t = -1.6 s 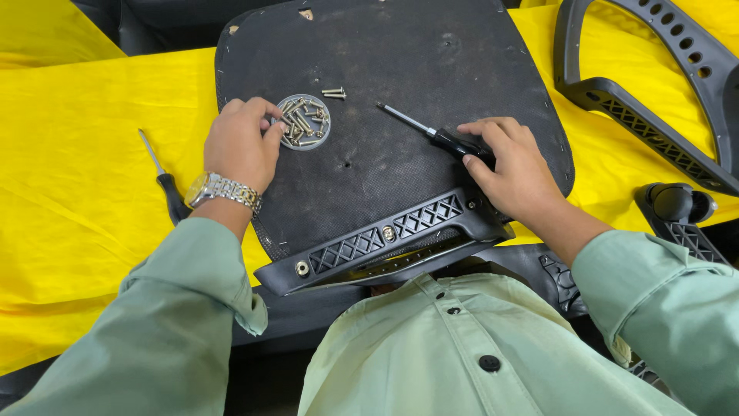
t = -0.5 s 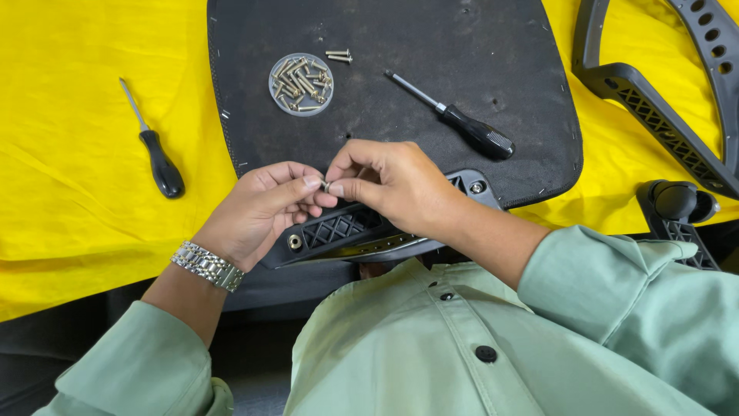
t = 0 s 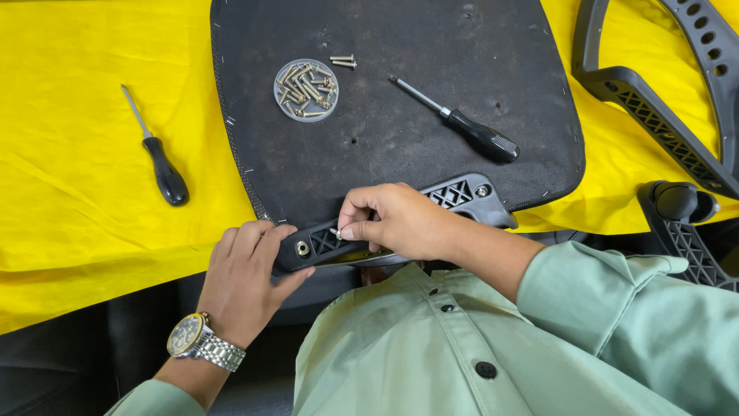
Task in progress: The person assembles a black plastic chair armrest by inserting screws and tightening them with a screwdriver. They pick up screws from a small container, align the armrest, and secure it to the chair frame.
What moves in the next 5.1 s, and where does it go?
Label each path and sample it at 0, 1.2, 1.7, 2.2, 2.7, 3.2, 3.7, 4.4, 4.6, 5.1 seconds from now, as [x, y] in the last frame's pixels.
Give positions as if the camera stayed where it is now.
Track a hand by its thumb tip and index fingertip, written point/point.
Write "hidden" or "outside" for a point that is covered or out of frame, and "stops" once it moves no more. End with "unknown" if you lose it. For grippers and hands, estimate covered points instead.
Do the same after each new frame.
Phillips screwdriver with black ribbed handle: [455, 119] [455, 119] [455, 119] [455, 119] [455, 119] [455, 119] [500, 84] [401, 221] hidden hidden
small metal screw: [336, 232] [337, 242] [319, 252] [304, 243] [305, 241] [300, 244] [306, 242] [316, 246] [320, 247] hidden
left hand: [306, 273]/[290, 227] [303, 272]/[287, 224] [305, 272]/[290, 223] [305, 271]/[290, 222] [300, 252]/[294, 238] [299, 247]/[291, 235] [299, 249]/[300, 237] [304, 252]/[301, 241] stops
right hand: [345, 234]/[344, 233] [345, 242]/[346, 241] [332, 255]/[334, 252] [309, 242]/[314, 240] [306, 236]/[312, 225] [472, 121]/[477, 83] [483, 116]/[500, 93] [400, 253]/[406, 218] [362, 274]/[372, 239] [343, 272]/[346, 241]

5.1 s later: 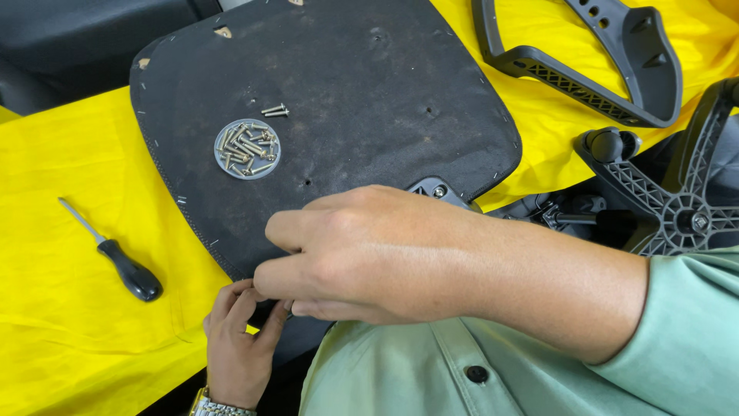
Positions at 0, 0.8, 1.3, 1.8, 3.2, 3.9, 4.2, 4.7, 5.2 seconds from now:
Phillips screwdriver with black ribbed handle: hidden hidden hidden hidden hidden hidden [263, 239] [388, 128] [364, 150]
flathead screwdriver with black rounded handle: [109, 247] [109, 247] [109, 247] [109, 247] [109, 247] [109, 247] [109, 247] [101, 245] [166, 229]
left hand: [286, 308]/[275, 293] [277, 316]/[266, 293] [274, 318]/[258, 298] [271, 312]/[259, 290] [277, 307]/[259, 284] [269, 307]/[253, 284] [251, 300]/[243, 287] [153, 261]/[107, 250] [219, 268]/[213, 247]
right hand: [306, 323]/[300, 294] [313, 329]/[285, 322] [300, 360]/[225, 345] [269, 332]/[262, 283] [214, 357]/[225, 302] [239, 357]/[221, 300] [285, 231]/[286, 183] [414, 160]/[430, 144] [318, 248]/[248, 211]

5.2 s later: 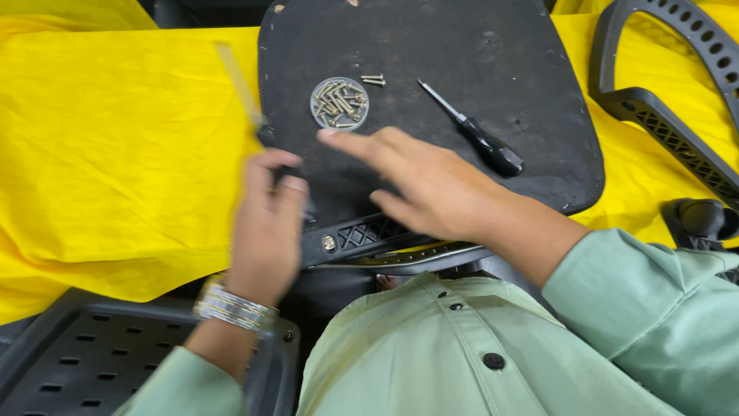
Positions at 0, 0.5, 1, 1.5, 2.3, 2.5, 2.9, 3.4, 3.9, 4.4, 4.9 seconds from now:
flathead screwdriver with black rounded handle: [266, 133] [283, 185] [356, 205] [354, 207] [315, 240] [315, 229] [307, 232] [298, 236] [295, 233] [299, 222] [303, 229]
left hand: [291, 189]/[291, 170] [339, 243]/[301, 182] [328, 251]/[321, 230] [336, 250]/[326, 225] [342, 251]/[334, 229] [342, 255]/[332, 221] [350, 261]/[322, 222] [340, 253]/[327, 213] [335, 244]/[325, 226] [344, 250]/[327, 219] [345, 246]/[329, 217]
right hand: [384, 202]/[338, 142] [353, 265]/[299, 212] [365, 226]/[370, 180] [376, 233]/[382, 191] [362, 269]/[365, 224] [343, 252]/[360, 205] [359, 274]/[317, 234] [318, 250]/[346, 204] [320, 244]/[364, 201] [313, 244]/[346, 186] [318, 241]/[345, 202]

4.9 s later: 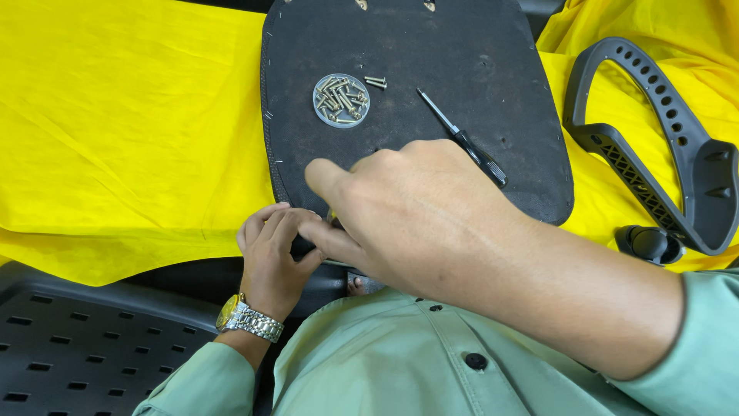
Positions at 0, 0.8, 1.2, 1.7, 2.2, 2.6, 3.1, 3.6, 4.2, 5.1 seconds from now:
flathead screwdriver with black rounded handle: [333, 216] [336, 231] [333, 214] [333, 211] [327, 217] [322, 233] [339, 223] hidden hidden hidden
left hand: [327, 250]/[315, 219] [327, 262]/[313, 215] [328, 261]/[314, 210] [329, 257]/[311, 224] [311, 239]/[306, 219] [313, 243]/[300, 218] [309, 250]/[304, 231] [312, 258]/[295, 229] [304, 253]/[296, 220] [296, 249]/[297, 228]
right hand: [320, 237]/[350, 201] [338, 257]/[324, 205] [333, 240]/[329, 183] [340, 234]/[322, 187] [315, 242]/[310, 205] [331, 258]/[288, 201] [341, 248]/[328, 190] [326, 219]/[350, 196] [317, 238]/[327, 210] [330, 262]/[308, 215]

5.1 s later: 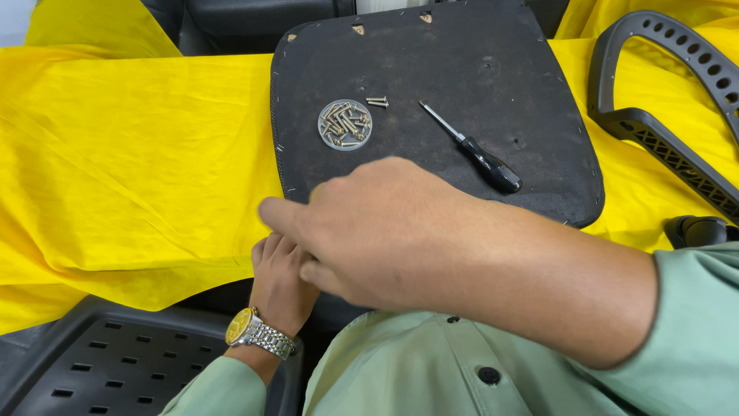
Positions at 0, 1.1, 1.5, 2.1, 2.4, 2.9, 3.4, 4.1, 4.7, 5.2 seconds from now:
left hand: [323, 258]/[322, 239] [319, 261]/[317, 246] [315, 262]/[319, 245] [317, 259]/[321, 251] [321, 260]/[323, 241] [315, 264]/[312, 240] [319, 259]/[311, 250] [320, 271]/[317, 248] [311, 270]/[309, 251] [313, 262]/[310, 252]
right hand: [320, 269]/[301, 228] [340, 268]/[298, 243] [303, 250]/[327, 224] [331, 254]/[312, 226] [316, 265]/[291, 230] [309, 256]/[303, 227] [341, 247]/[328, 204] [314, 279]/[317, 244] [339, 272]/[327, 240] [361, 285]/[342, 239]

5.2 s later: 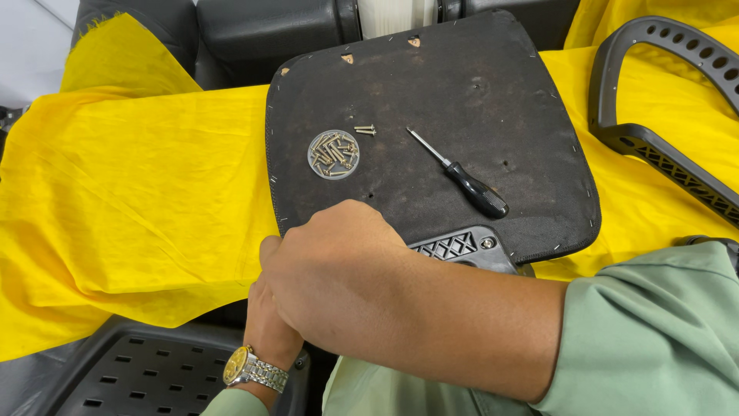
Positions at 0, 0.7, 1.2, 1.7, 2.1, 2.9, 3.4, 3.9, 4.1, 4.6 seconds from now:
left hand: [312, 283]/[309, 273] [320, 291]/[315, 276] [321, 286]/[314, 268] [319, 284]/[319, 267] [316, 284]/[315, 269] [320, 289]/[322, 272] [319, 290]/[320, 270] [319, 298]/[321, 282] [321, 295]/[323, 275] [329, 290]/[329, 262]
right hand: [329, 317]/[315, 270] [332, 302]/[324, 277] [323, 330]/[294, 309] [313, 304]/[289, 275] [315, 324]/[286, 321] [315, 281]/[304, 256] [322, 305]/[282, 286] [321, 311]/[289, 279] [320, 318]/[285, 288] [324, 335]/[279, 303]

